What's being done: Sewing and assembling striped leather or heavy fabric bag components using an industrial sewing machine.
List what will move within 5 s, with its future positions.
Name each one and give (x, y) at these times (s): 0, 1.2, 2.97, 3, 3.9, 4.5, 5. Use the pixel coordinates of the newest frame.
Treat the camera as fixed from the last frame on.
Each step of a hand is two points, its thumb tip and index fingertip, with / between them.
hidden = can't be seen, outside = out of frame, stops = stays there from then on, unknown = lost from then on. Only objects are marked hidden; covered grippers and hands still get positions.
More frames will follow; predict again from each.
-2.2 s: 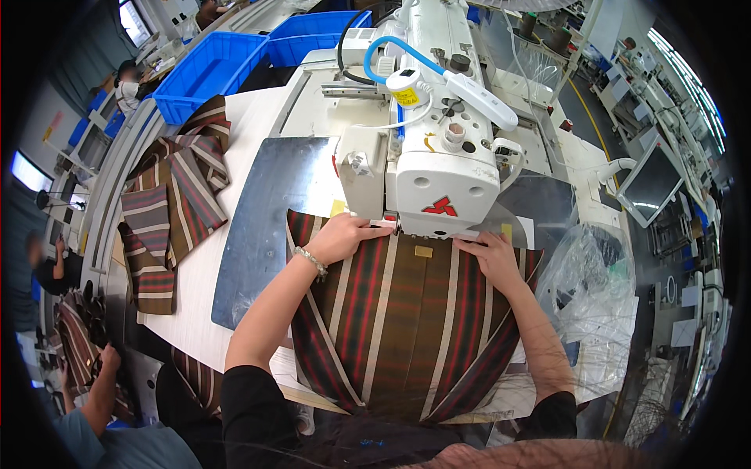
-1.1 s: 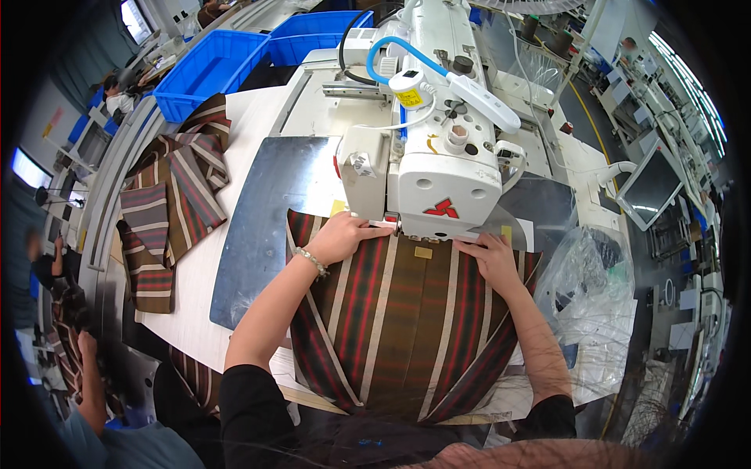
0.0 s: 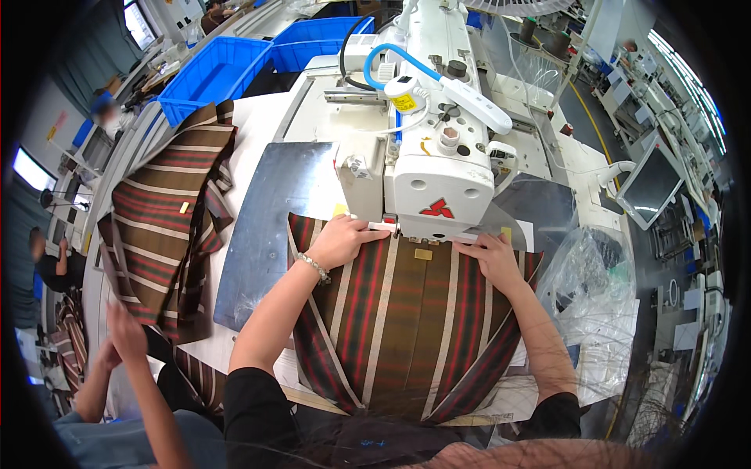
clear plastic bag of dark tabs: (587, 266) (592, 278) (580, 278) (580, 278) (580, 278) (585, 248) (585, 247)
whitish translucent plastic bag: (603, 317) (603, 317) (603, 317) (603, 317) (622, 333) (608, 311) (607, 321)
left hand: (359, 239)/(387, 232) (364, 288)/(380, 256) (421, 364)/(423, 355) (417, 356)/(416, 347) (422, 343)/(428, 341) (509, 376)/(526, 380) (477, 376)/(491, 371)
right hand: (479, 252)/(457, 245) (579, 313)/(584, 308) (519, 344)/(518, 344) (541, 333)/(539, 336) (588, 320)/(596, 304) (615, 291)/(617, 275) (591, 301)/(590, 297)

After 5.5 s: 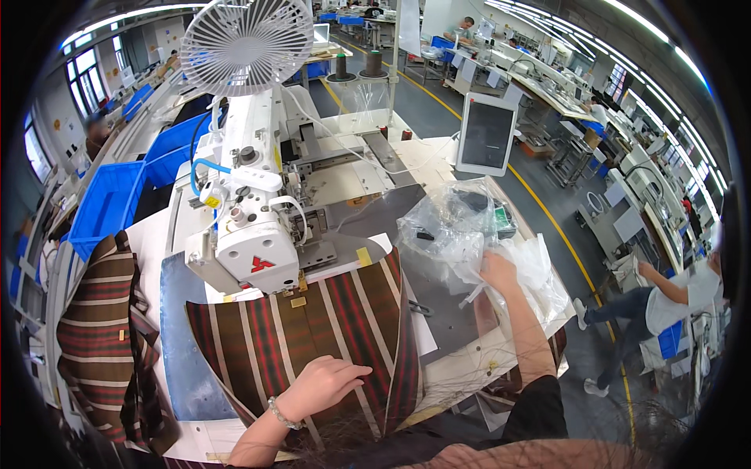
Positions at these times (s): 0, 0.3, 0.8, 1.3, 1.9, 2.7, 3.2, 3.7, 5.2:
whitish translucent plastic bag: (514, 267) (515, 270) (512, 267) (511, 270) (513, 268) (502, 277) (501, 275) (484, 274) (455, 286)
left hand: (359, 385)/(367, 372) (355, 385)/(362, 373) (354, 388)/(363, 376) (351, 388)/(362, 375) (351, 388)/(357, 378) (340, 385)/(348, 375) (340, 385)/(349, 377) (342, 382)/(349, 374) (304, 375)/(300, 371)
right hand: (481, 273)/(483, 256) (476, 265)/(476, 247) (489, 265)/(486, 254) (481, 265)/(482, 260) (497, 244)/(495, 235) (494, 301)/(493, 292) (504, 273)/(504, 268) (495, 275)/(495, 273) (516, 268)/(514, 264)

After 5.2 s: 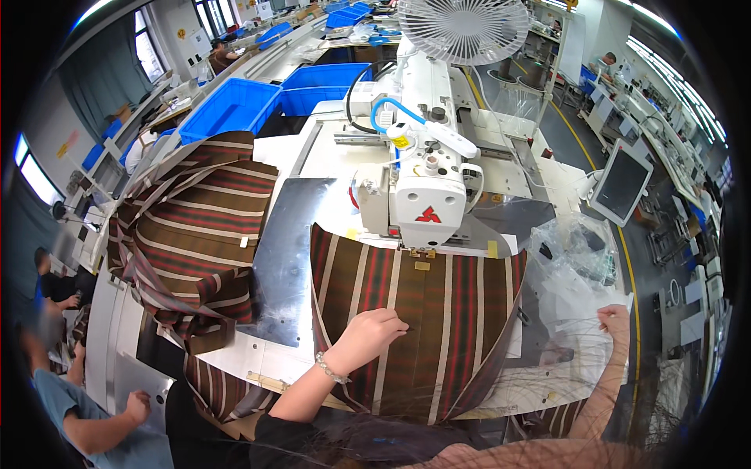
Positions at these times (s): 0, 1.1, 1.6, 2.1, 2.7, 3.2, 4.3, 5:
small dark fabric tab: (410, 329) (419, 336) (418, 329) (423, 328) stops
left hand: (403, 335)/(401, 329) (416, 344)/(415, 334) (412, 334)/(411, 326) (404, 344)/(415, 339) (405, 341)/(403, 330) (415, 351)/(419, 339) (415, 349)/(426, 334) (415, 349)/(423, 340)
right hand: (601, 318)/(601, 313) (428, 324)/(426, 303) (426, 331)/(427, 306) (425, 336)/(428, 324) (425, 337)/(428, 326) (428, 338)/(437, 325) (427, 339)/(448, 334) (430, 342)/(438, 332)

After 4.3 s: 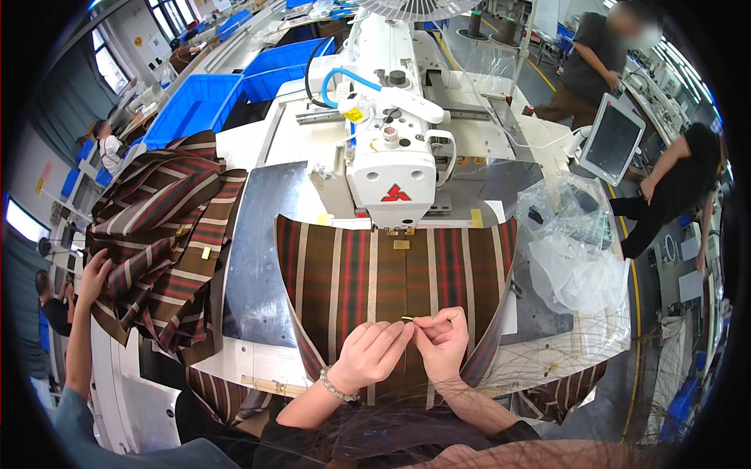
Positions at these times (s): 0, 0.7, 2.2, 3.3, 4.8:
small dark fabric tab: (410, 321) (410, 317) (403, 260) (401, 243) (401, 243)
small gold metal buckle: (408, 319) (409, 322) (404, 262) hidden hidden
left hand: (399, 340)/(409, 324) (399, 340)/(406, 330) (398, 259)/(403, 252) (384, 262)/(391, 241) (390, 255)/(397, 240)
right hand: (412, 326)/(434, 319) (416, 329)/(424, 318) (409, 265)/(407, 259) (411, 249)/(412, 245) (415, 256)/(409, 243)

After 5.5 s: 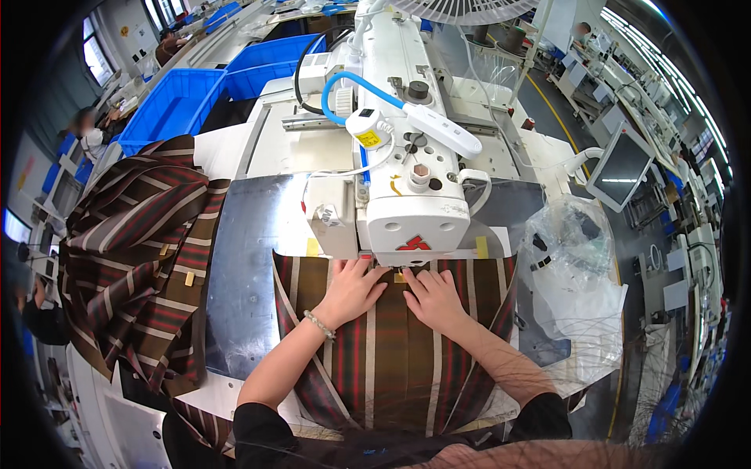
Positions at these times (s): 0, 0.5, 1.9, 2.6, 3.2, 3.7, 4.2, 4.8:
right hand: (407, 294)/(407, 270) (410, 280)/(408, 269) (411, 276)/(412, 267) (408, 271)/(414, 256) (408, 270)/(420, 247) (412, 278)/(408, 272) stops

